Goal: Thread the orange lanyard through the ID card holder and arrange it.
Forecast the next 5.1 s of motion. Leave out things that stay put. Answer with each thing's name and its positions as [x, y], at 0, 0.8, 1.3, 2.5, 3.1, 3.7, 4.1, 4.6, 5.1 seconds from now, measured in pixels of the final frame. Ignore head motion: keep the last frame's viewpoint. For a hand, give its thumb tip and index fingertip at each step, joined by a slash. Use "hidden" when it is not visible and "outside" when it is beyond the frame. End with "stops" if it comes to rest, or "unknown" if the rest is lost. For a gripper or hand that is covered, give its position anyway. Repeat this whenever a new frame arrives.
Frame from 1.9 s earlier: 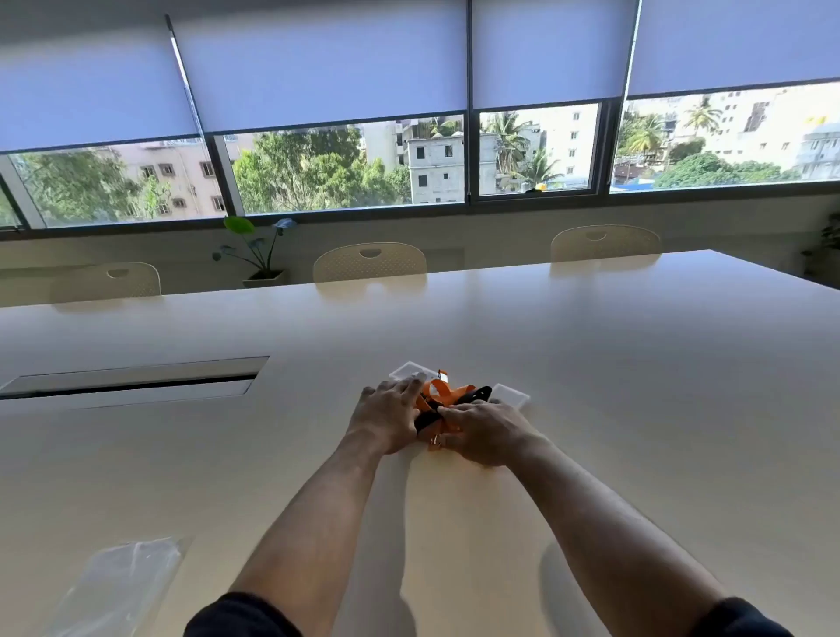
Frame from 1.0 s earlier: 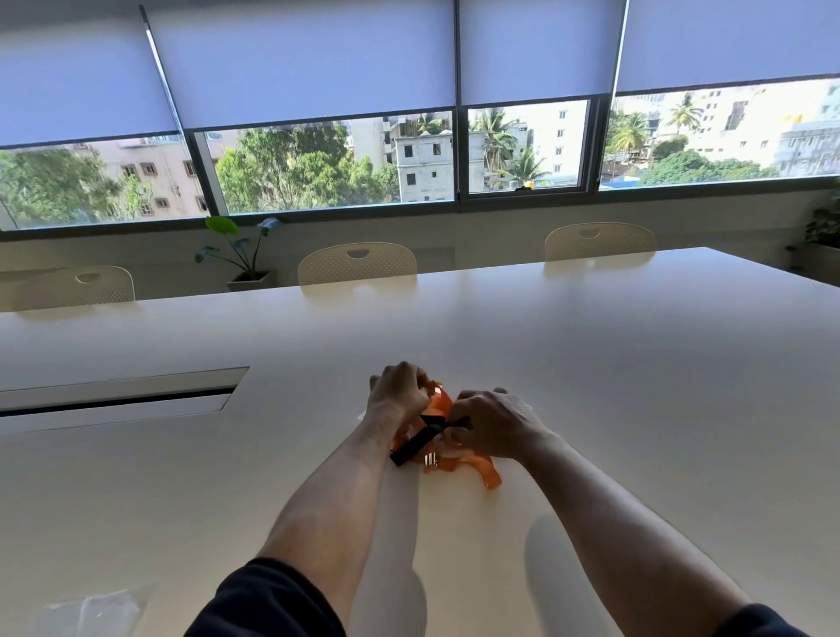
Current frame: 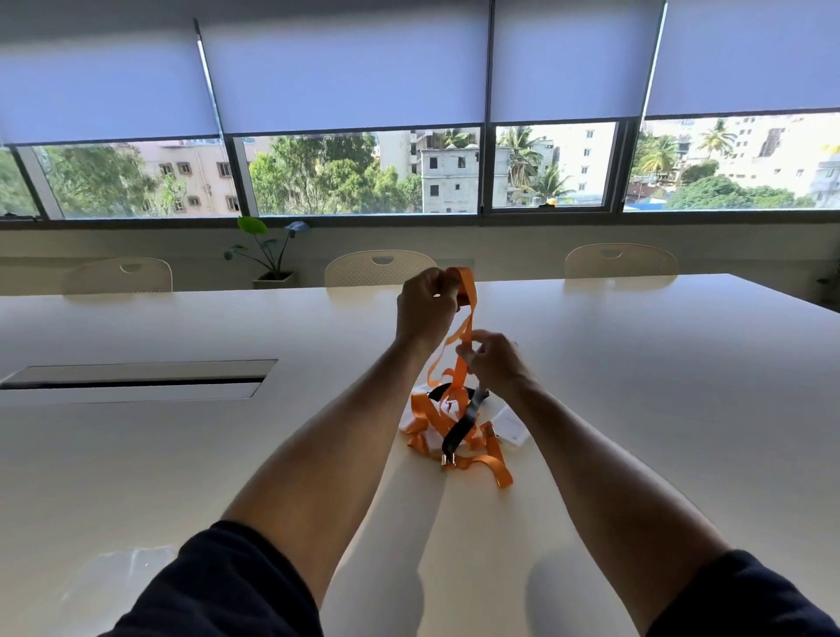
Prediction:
white ID card holder on orange lanyard: hidden [476, 382] [487, 386] [401, 373] [413, 363] [412, 387] [415, 376] [438, 355] [434, 376]
orange lanyard: [465, 328] [468, 328] [479, 336] [533, 456] [515, 455] [541, 462] [529, 457] [512, 449] [536, 423]
left hand: [453, 276]/[456, 286] [439, 384]/[437, 352] [471, 382]/[459, 380] [422, 388]/[379, 357] [426, 384]/[390, 353] [425, 371]/[404, 402] [408, 365]/[423, 365] [436, 355]/[437, 332] [435, 362]/[441, 354]
right hand: [459, 346]/[462, 337] [492, 283]/[468, 276] [499, 282]/[467, 276] [470, 406]/[466, 341] [429, 396]/[422, 366] [464, 380]/[456, 354] [484, 377]/[473, 373] [479, 379]/[480, 369] [509, 329]/[507, 326]

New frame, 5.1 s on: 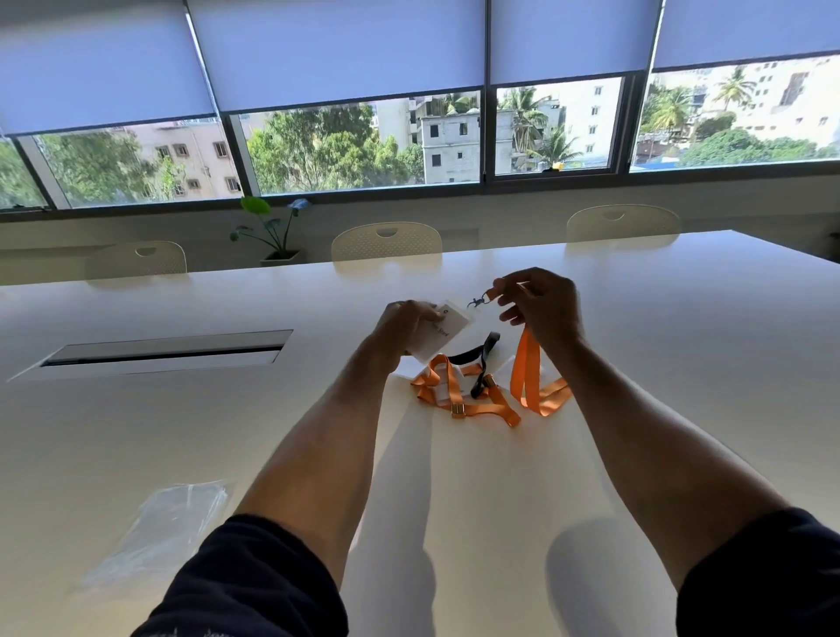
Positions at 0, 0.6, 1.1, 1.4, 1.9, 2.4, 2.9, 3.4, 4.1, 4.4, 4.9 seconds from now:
white ID card holder on orange lanyard: [437, 331] [454, 294] [410, 272] [390, 273] [409, 296] [437, 307] [415, 297] [431, 332] [443, 353] [443, 342] [451, 348]
orange lanyard: [529, 368] [544, 379] [483, 320] [490, 328] [477, 404] [460, 390] [449, 342] [446, 333] [468, 330] [449, 337] [452, 346]
left hand: [438, 318]/[443, 312] [443, 301]/[444, 281] [406, 288]/[390, 264] [388, 291]/[372, 270] [399, 308]/[391, 286] [426, 313]/[420, 295] [411, 300]/[396, 286] [423, 325]/[421, 304] [432, 344]/[446, 334] [433, 334]/[442, 327] [440, 338]/[448, 329]
right hand: [503, 285]/[502, 283] [513, 297]/[510, 293] [503, 331]/[497, 328] [540, 302]/[531, 340] [507, 374]/[532, 383] [441, 355]/[450, 327] [437, 357]/[442, 329] [471, 305]/[471, 301] [526, 318]/[534, 306] [479, 352]/[485, 302] [491, 325]/[479, 318]

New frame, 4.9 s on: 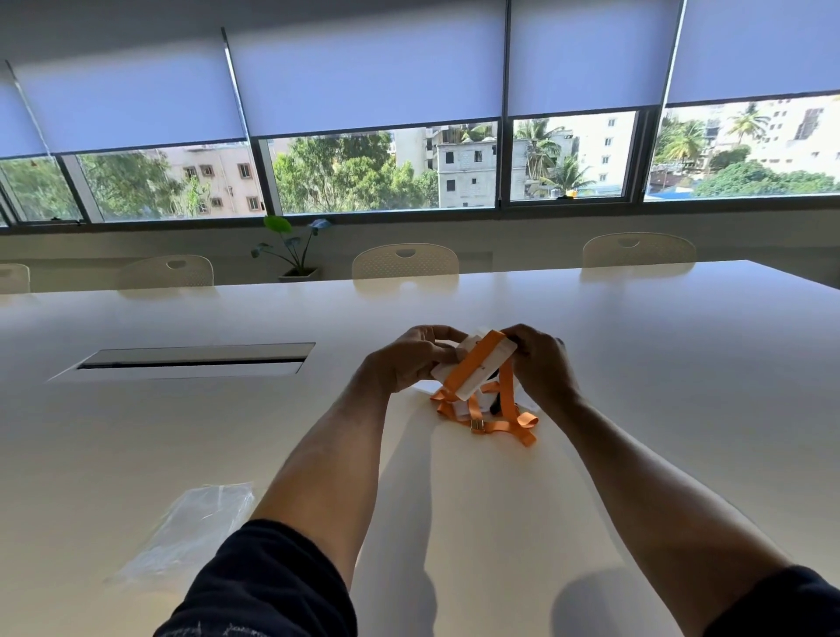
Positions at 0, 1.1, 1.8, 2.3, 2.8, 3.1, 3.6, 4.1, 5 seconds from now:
white ID card holder on orange lanyard: [474, 364] [463, 313] [453, 314] [442, 310] [453, 321] [474, 347] [476, 374] [476, 379] [429, 426]
orange lanyard: [475, 361] [466, 319] [457, 318] [448, 315] [454, 322] [475, 346] [478, 371] [478, 378] [427, 429]
left hand: [464, 353]/[471, 345] [457, 317]/[440, 303] [445, 319]/[427, 307] [438, 323]/[420, 308] [446, 330]/[432, 314] [470, 342]/[453, 329] [474, 367]/[462, 354] [472, 373]/[464, 359] [425, 417]/[432, 403]
right hand: [512, 343]/[501, 336] [474, 373]/[466, 372] [480, 364]/[472, 356] [476, 355]/[471, 340] [471, 342]/[470, 354] [487, 322]/[485, 323] [495, 346]/[486, 334] [493, 353]/[484, 340] [452, 414]/[452, 420]

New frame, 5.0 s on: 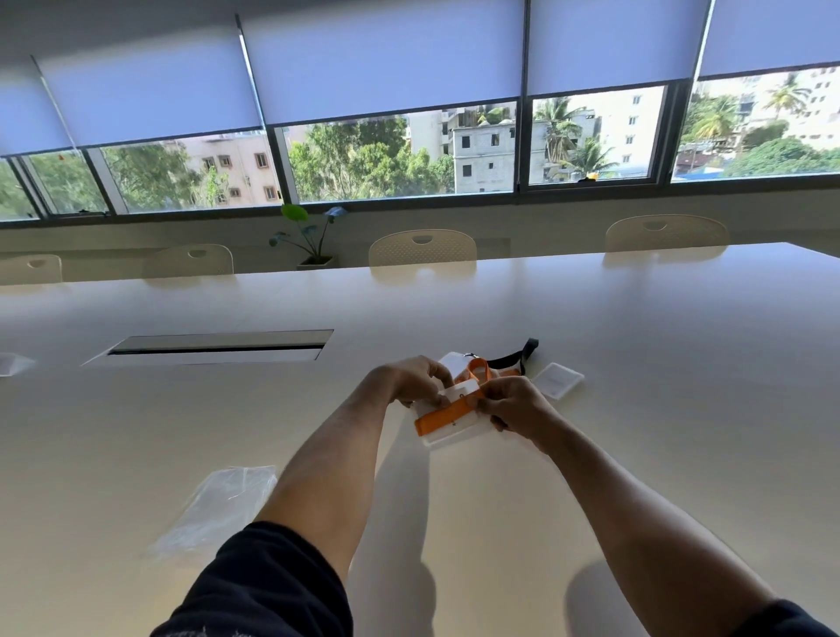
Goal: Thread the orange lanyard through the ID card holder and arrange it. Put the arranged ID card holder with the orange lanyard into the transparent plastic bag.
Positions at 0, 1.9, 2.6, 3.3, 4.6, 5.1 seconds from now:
white ID card holder on orange lanyard: [449, 412] [443, 421] [451, 411] [480, 379] [475, 391] [477, 392]
orange lanyard: [448, 415] [442, 421] [451, 411] [479, 380] [472, 393] [476, 393]
transparent plastic bag: [219, 510] [295, 453] [366, 413] [413, 429] [427, 420] [433, 412]
left hand: [445, 403]/[452, 390] [267, 442]/[261, 447] [369, 365]/[362, 376] [442, 398]/[421, 391] [419, 405]/[426, 414] [432, 397]/[430, 401]
right hand: [473, 400]/[473, 407] [467, 418]/[465, 413] [476, 404]/[475, 404] [509, 385]/[507, 383] [502, 396]/[502, 398] [502, 396]/[503, 398]

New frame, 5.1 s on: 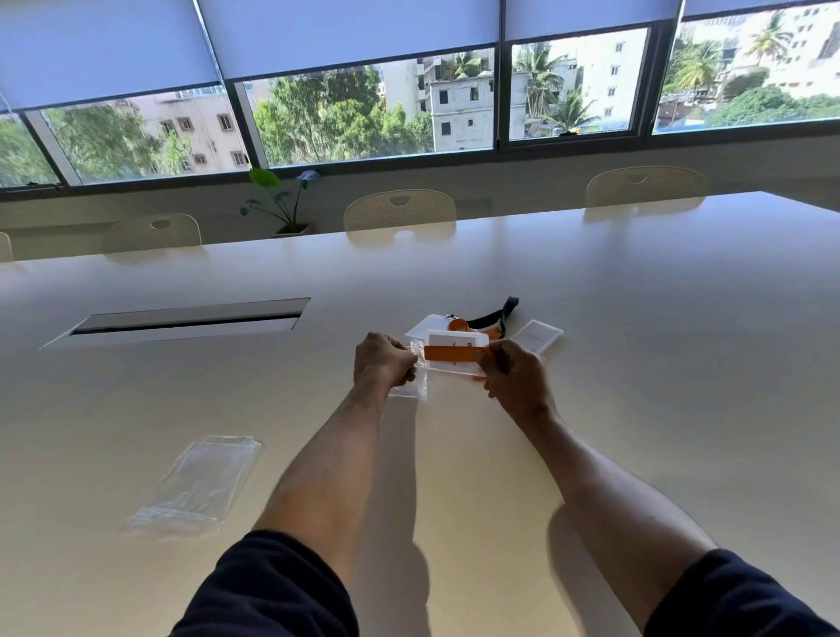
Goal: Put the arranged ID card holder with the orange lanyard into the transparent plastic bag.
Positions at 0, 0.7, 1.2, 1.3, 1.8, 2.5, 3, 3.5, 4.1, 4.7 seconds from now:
transparent plastic bag: [412, 374] [426, 380] [426, 370] [427, 371] [433, 370] [430, 371] [428, 371] [429, 370] [429, 359] [457, 349]
left hand: [411, 360]/[410, 364] [419, 372]/[421, 367] [441, 369]/[432, 380] [439, 369]/[432, 379] [449, 375]/[441, 375] [432, 373]/[433, 372] [439, 367]/[435, 369] [437, 362]/[435, 363] [441, 361]/[442, 359] [461, 366]/[467, 365]
right hand: [482, 355]/[483, 357] [480, 357]/[484, 360] [487, 354]/[489, 353] [487, 354]/[489, 353] [487, 353]/[490, 354] [485, 359]/[489, 360] [481, 359]/[487, 369] [478, 362]/[482, 369] [479, 361]/[481, 367] [470, 374]/[465, 370]

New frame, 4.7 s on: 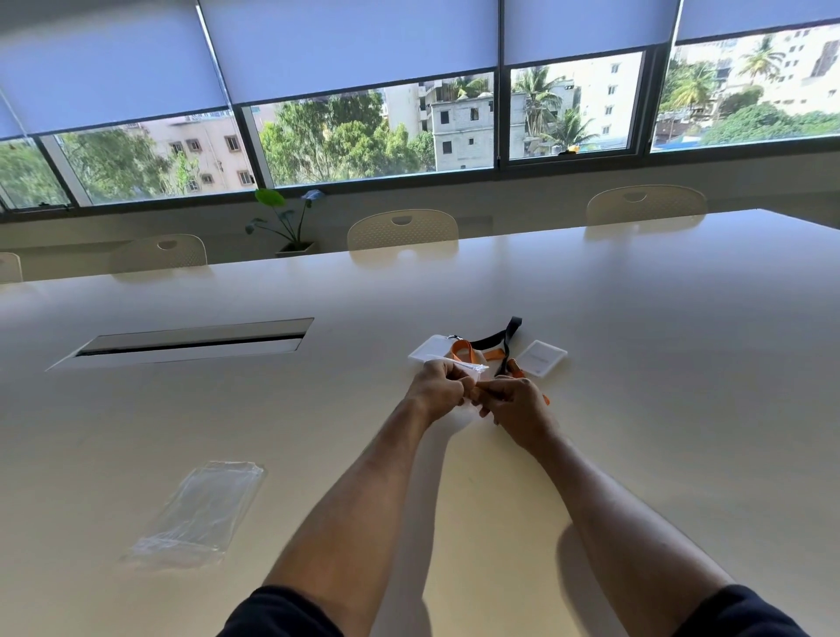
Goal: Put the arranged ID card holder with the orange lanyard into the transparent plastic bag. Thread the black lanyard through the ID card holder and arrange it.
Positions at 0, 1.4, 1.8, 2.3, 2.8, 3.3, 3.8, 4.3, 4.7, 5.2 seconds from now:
white ID card holder on orange lanyard: [465, 377] [451, 380] [442, 376] [407, 355] [362, 356] [349, 334] stops
orange lanyard: [469, 385] [460, 399] [445, 384] [400, 365] [361, 360] [348, 334] [348, 341] stops
transparent plastic bag: [459, 373] [450, 378] [442, 375] [408, 353] [362, 354] [349, 333] stops
white ID card holder on black lanyard: [432, 348] [432, 348] [432, 348] [432, 348] [432, 348] [432, 348] [432, 348] [430, 353] [426, 353] [417, 364]
left hand: [464, 390]/[470, 388] [460, 409]/[451, 392] [435, 394]/[419, 377] [385, 373]/[377, 367] [359, 372]/[349, 367] [330, 362]/[333, 345] [391, 361]/[388, 338] [423, 361]/[412, 362] [419, 360]/[408, 358] [412, 381]/[400, 361]
right hand: [473, 398]/[468, 394] [469, 398]/[467, 390] [461, 399]/[455, 392] [412, 375]/[411, 369] [379, 389]/[372, 366] [367, 365]/[354, 339] [403, 370]/[410, 342] [435, 379]/[420, 375] [442, 378]/[425, 367] [446, 380]/[431, 368]

